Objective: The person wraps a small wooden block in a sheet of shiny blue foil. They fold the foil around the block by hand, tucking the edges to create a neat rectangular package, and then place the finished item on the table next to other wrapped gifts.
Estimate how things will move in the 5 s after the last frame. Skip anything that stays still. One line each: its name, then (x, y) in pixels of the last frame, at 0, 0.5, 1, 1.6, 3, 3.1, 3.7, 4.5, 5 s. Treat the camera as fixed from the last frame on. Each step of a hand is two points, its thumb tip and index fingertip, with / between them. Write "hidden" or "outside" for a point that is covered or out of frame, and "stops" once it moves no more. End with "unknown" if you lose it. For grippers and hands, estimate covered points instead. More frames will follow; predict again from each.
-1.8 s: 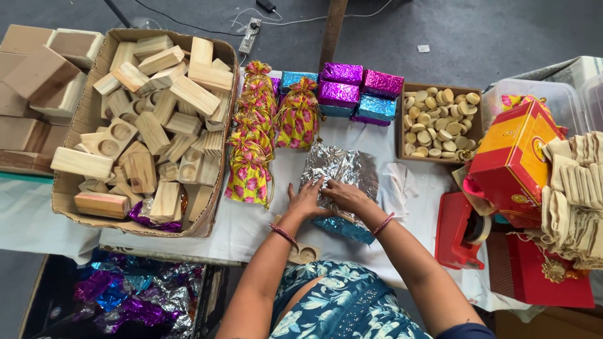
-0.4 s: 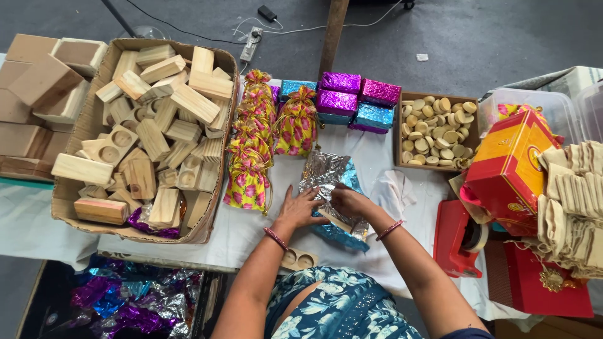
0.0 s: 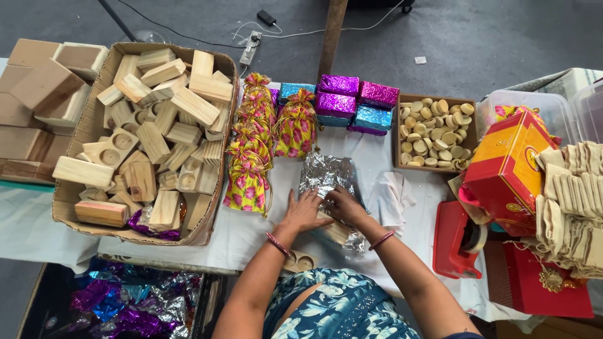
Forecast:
shiny blue foil sheet: (330, 188) (330, 197) (337, 216) (333, 202) (333, 203) (335, 204) (336, 204) (336, 210) (331, 205)
left hand: (332, 221)/(320, 197) (333, 224)/(322, 212) (332, 211)/(320, 197) (325, 210)/(321, 201) (318, 199)/(316, 192) (318, 195)/(315, 188) (321, 191)/(315, 189) (319, 194)/(309, 191) (322, 197)/(309, 190)
right hand: (325, 207)/(326, 199) (335, 192)/(334, 191) (364, 192)/(361, 194) (348, 209)/(349, 198) (355, 206)/(352, 201) (357, 208)/(355, 204) (377, 214)/(377, 210) (340, 265)/(331, 258) (339, 232)/(337, 209)

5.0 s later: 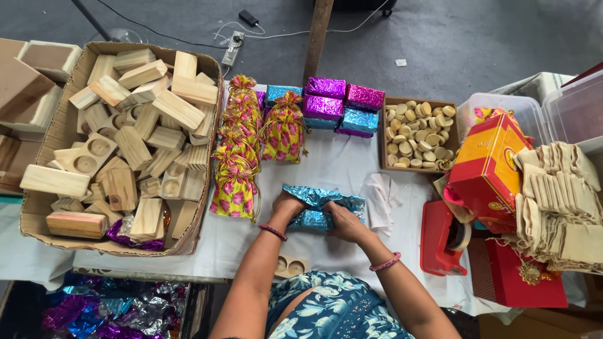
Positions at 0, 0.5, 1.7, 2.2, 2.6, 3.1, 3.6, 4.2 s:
left hand: (311, 199)/(297, 193) (313, 233)/(314, 212) (328, 224)/(317, 206) (324, 217)/(324, 208) (322, 218)/(320, 208) (323, 217)/(321, 207) (323, 220)/(325, 212) (324, 224)/(324, 217)
right hand: (329, 234)/(326, 211) (329, 239)/(325, 211) (329, 216)/(329, 209) (348, 193)/(353, 182) (361, 201)/(364, 192) (350, 215)/(353, 203) (327, 213)/(336, 191) (342, 204)/(342, 193)

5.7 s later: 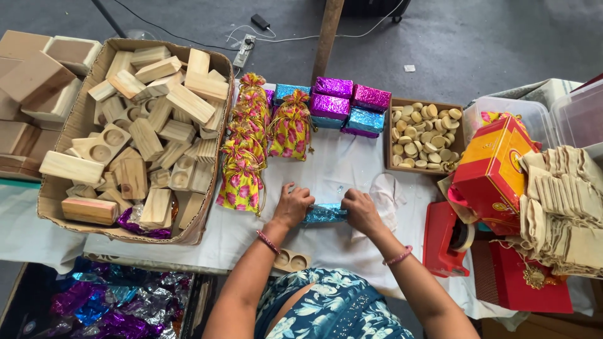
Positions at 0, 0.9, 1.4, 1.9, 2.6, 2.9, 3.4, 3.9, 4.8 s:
left hand: (309, 204)/(310, 205) (320, 220)/(330, 211) (317, 221)/(329, 217) (320, 219)/(335, 215) (321, 220)/(335, 215) (318, 224)/(330, 216) (314, 223)/(333, 205) (316, 222)/(335, 210) (325, 231)/(328, 231)
right hand: (347, 211)/(344, 207) (338, 222)/(338, 219) (418, 244)/(429, 233) (465, 264)/(459, 264) (447, 284)/(446, 280) (374, 266)/(373, 267) (332, 220)/(330, 225) (333, 221)/(335, 231) (330, 238)/(324, 232)

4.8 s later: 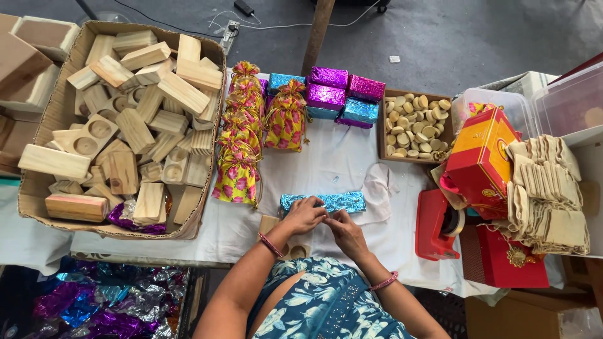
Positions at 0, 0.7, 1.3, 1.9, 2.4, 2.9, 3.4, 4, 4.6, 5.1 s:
left hand: (324, 218)/(326, 218) (324, 221)/(325, 216) (323, 217)/(324, 214) (326, 213)/(323, 213) (327, 218)/(325, 217) (328, 223)/(324, 221) (316, 210)/(326, 199) (313, 213)/(328, 193) (317, 215)/(327, 203) (318, 214)/(328, 201)
right hand: (330, 225)/(324, 219) (331, 228)/(325, 223) (335, 220)/(327, 215) (343, 216)/(335, 206) (344, 206)/(342, 204) (333, 221)/(336, 215) (341, 214)/(345, 210) (329, 210)/(341, 212) (329, 212)/(336, 210) (331, 215)/(344, 211)

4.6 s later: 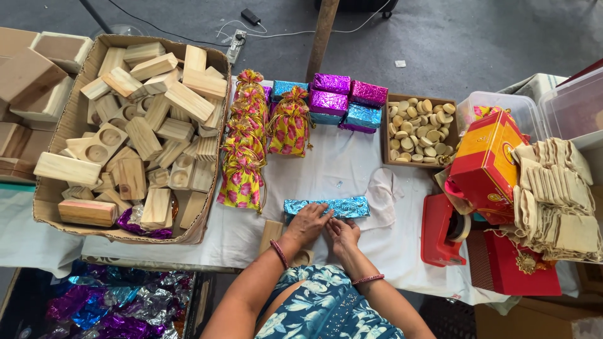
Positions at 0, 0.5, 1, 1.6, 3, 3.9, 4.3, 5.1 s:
shiny blue foil sheet: (327, 208) (327, 207) (325, 204) (327, 210) (332, 222) stops
left hand: (321, 222)/(331, 209) (322, 220)/(332, 207) (326, 215)/(331, 211) (332, 213)/(342, 205) (334, 222)/(334, 202) (336, 217)/(334, 202) (338, 218)/(337, 205) (334, 212)/(340, 198)
right hand: (334, 219)/(341, 217) (336, 221)/(349, 217) (340, 232)/(352, 228) (343, 233)/(355, 212) (346, 220)/(354, 207) (350, 208)/(363, 192) (342, 216)/(359, 195) (351, 205)/(364, 188)

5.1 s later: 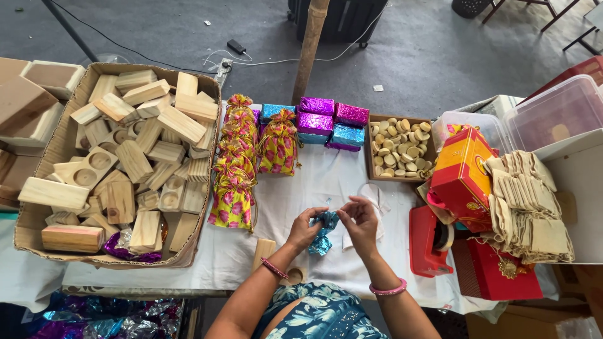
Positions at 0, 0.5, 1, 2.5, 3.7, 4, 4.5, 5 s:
left hand: (322, 222)/(327, 209) (325, 225)/(327, 210) (324, 226)/(328, 217) (320, 233)/(327, 229) (333, 228)/(331, 210) (335, 229)/(331, 211) (323, 214)/(314, 197) (324, 223)/(316, 201)
right hand: (339, 214)/(350, 198) (335, 222)/(344, 196) (326, 228)/(331, 204) (330, 245)/(327, 237) (454, 266)/(449, 269) (446, 273)/(442, 272) (353, 250)/(350, 248) (325, 223)/(341, 204)

